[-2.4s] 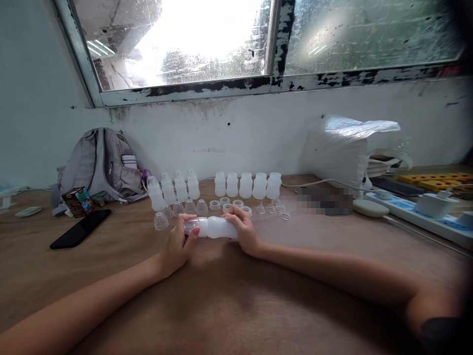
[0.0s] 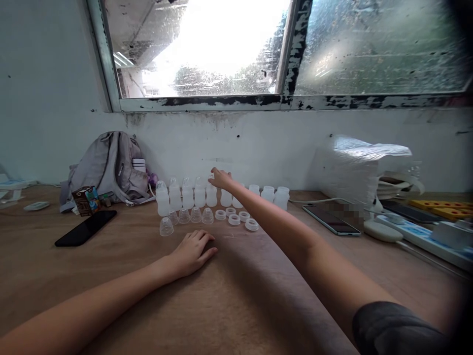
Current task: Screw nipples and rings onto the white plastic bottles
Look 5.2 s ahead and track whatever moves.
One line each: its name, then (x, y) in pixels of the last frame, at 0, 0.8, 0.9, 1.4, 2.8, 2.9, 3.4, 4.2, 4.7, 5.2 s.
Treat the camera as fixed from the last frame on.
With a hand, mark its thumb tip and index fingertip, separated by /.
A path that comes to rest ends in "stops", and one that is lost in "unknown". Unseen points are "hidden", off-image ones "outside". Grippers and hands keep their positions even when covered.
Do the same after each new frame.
white plastic screw ring: (234, 220) (234, 220) (234, 220) (242, 226) (244, 228) (246, 228) (249, 231) (255, 231) (254, 231) (250, 226)
clear silicone nipple: (270, 224) (270, 224) (270, 224) (272, 222) (254, 227) (253, 228) (255, 229) (261, 227) (261, 226) (256, 225)
left hand: (216, 249)/(216, 242) (221, 249)/(221, 242) (226, 245)/(227, 239) (247, 231)/(245, 227) (248, 217)/(256, 220) (248, 217)/(257, 221) (254, 220)/(261, 223) (259, 229)/(260, 227) (259, 232)/(259, 228) (253, 228)/(253, 222)
right hand: (210, 179)/(212, 173) (250, 201)/(249, 195) (266, 212)/(265, 208) (269, 220)/(269, 218) (257, 234)/(250, 230) (258, 233)/(252, 228) (255, 230)/(259, 227) (259, 228)/(265, 236) (258, 230)/(264, 237) (258, 224)/(262, 232)

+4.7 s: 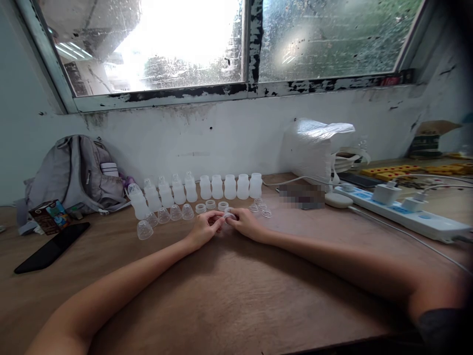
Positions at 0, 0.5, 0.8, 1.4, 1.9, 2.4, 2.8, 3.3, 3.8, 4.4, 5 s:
white plastic baby bottle: (205, 187) (205, 187) (205, 187) (205, 187) (205, 187) (204, 172) (233, 205) (223, 210) (224, 213) stops
white plastic screw ring: (227, 219) (222, 215) (215, 216) (218, 215) (210, 214) (208, 214) (209, 208) (211, 210) (213, 212) (213, 211) (213, 215)
clear silicone nipple: (227, 214) (222, 214) (213, 216) (216, 215) hidden hidden hidden hidden hidden hidden hidden
left hand: (226, 220)/(228, 216) (223, 217)/(223, 211) (217, 219)/(218, 209) (224, 217)/(221, 211) (216, 214)/(215, 210) (214, 211)/(212, 210) (209, 206)/(208, 206) (210, 205)/(210, 207) (213, 206)/(212, 208) (214, 212)/(212, 206) (216, 210)/(213, 209)
right hand: (228, 218)/(234, 224) (226, 213)/(231, 219) (227, 209)/(228, 212) (225, 209)/(226, 214) (201, 180)/(206, 172) (203, 165)/(209, 161) (219, 193)/(220, 189) (219, 219)/(217, 206) (226, 225)/(221, 210) (227, 225)/(225, 207) (228, 228)/(225, 211)

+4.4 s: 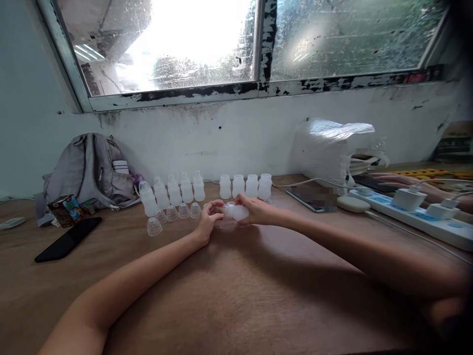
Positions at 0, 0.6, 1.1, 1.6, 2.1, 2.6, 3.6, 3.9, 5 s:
white plastic baby bottle: (236, 212) (236, 215) (236, 214) (236, 211) (237, 209) (236, 214) (239, 213) (237, 214) (230, 251)
clear dome bottle cap: (195, 210) (195, 210) (195, 210) (195, 210) (195, 210) (195, 210) (208, 210) (197, 234) (200, 254)
white plastic screw ring: (225, 210) (225, 214) (225, 213) (224, 211) (226, 208) (224, 213) (224, 201) (222, 203) (211, 252)
clear silicone nipple: hidden hidden hidden hidden hidden hidden (217, 195) (215, 198) (201, 254)
left hand: (226, 211)/(223, 205) (227, 209)/(224, 209) (228, 211)/(223, 205) (225, 205)/(224, 206) (227, 207)/(226, 207) (229, 211)/(228, 212) (205, 217)/(206, 208) (195, 239)/(197, 224) (202, 267)/(204, 248)
right hand: (239, 225)/(236, 207) (240, 228)/(237, 211) (239, 222)/(237, 213) (236, 219)/(232, 205) (235, 218)/(229, 202) (235, 220)/(236, 218) (240, 210)/(234, 205) (241, 212)/(236, 207) (244, 246)/(233, 244)

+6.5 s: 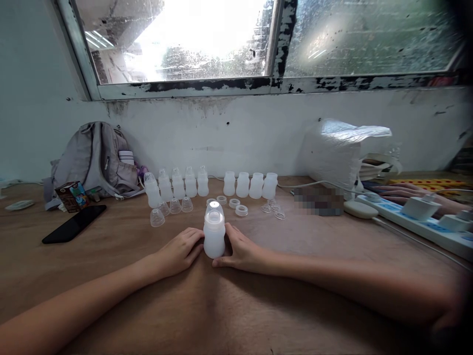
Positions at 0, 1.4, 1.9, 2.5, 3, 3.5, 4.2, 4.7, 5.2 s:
white plastic baby bottle: (214, 235) (213, 182) stops
clear dome bottle cap: (214, 211) (213, 170) stops
white plastic screw ring: (214, 219) (213, 175) stops
white plastic screw ring: (212, 203) (212, 203) (212, 203) (212, 201) (220, 206) (227, 214) (226, 213) (226, 215) (233, 212)
clear silicone nipple: (267, 208) hidden hidden (241, 207) (230, 219) (230, 215) (227, 215) (226, 215) (233, 210)
left hand: (203, 247)/(211, 240) (201, 246)/(209, 241) (202, 245)/(210, 241) (216, 205)/(215, 200) (222, 208)/(222, 203) (227, 221)/(231, 210) (228, 217)/(229, 204) (227, 212)/(226, 212) (229, 203)/(230, 206)
right hand: (215, 266)/(214, 229) (211, 169)/(215, 163) (235, 182)/(235, 182) (244, 202)/(245, 203) (230, 217)/(233, 219) (235, 222)/(228, 206) (235, 218)/(229, 206) (235, 220)/(228, 209) (235, 212)/(237, 209)

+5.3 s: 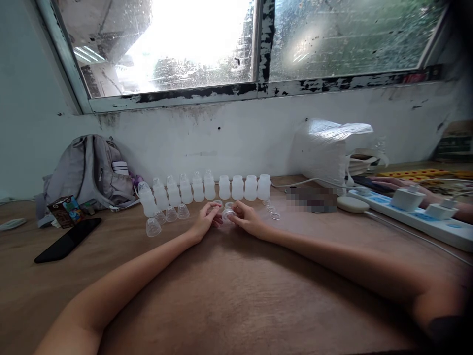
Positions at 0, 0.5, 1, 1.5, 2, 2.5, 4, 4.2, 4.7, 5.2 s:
white plastic baby bottle: (225, 187) (225, 187) (225, 187) (225, 187) (225, 187) (225, 187) (232, 211) stops
white plastic screw ring: (228, 215) (228, 220) (228, 222) (223, 213) (223, 216) (226, 214) (212, 205) (215, 206) (219, 207) (219, 208)
clear silicone nipple: (228, 212) (226, 220) (225, 223) (223, 211) (221, 215) (224, 214) (210, 205) hidden hidden hidden
left hand: (221, 207)/(224, 208) (226, 226)/(227, 221) (223, 229)/(226, 222) (221, 216)/(222, 211) (223, 218)/(224, 209) (227, 214)/(230, 210) (206, 200)/(210, 205) (212, 201)/(213, 205) (216, 203)/(215, 208) (216, 204)/(216, 205)
right hand: (228, 215)/(234, 215) (230, 221)/(235, 221) (229, 222)/(234, 223) (225, 217)/(231, 218) (229, 210)/(229, 206) (228, 210)/(232, 215) (231, 224)/(229, 205) (231, 222)/(227, 205) (229, 223)/(224, 204) (230, 222)/(231, 207)

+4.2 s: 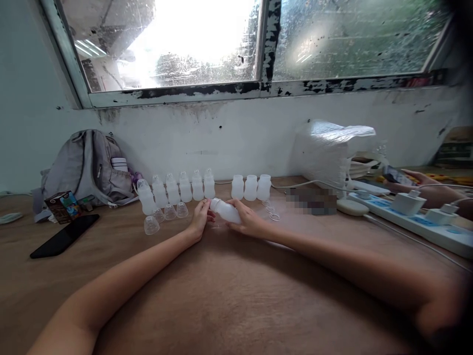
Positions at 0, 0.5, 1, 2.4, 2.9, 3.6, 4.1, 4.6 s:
white plastic baby bottle: (228, 212) (230, 214) (230, 213) (230, 215) (233, 213) (240, 213) (228, 211) (225, 216)
white plastic screw ring: (215, 205) (219, 207) (218, 207) (217, 209) (221, 209) (224, 205) (222, 198) (220, 202)
left hand: (211, 200)/(213, 204) (216, 203)/(214, 207) (216, 203)/(216, 204) (214, 203)/(212, 200) (218, 204)/(219, 205) (227, 209)/(227, 198) (220, 204)/(219, 198) (224, 212)/(226, 200)
right hand: (230, 222)/(227, 205) (228, 223)/(224, 204) (229, 222)/(231, 207) (229, 221)/(227, 205) (228, 220)/(227, 204) (237, 208)/(231, 214) (232, 207)/(226, 201) (258, 199)/(261, 201)

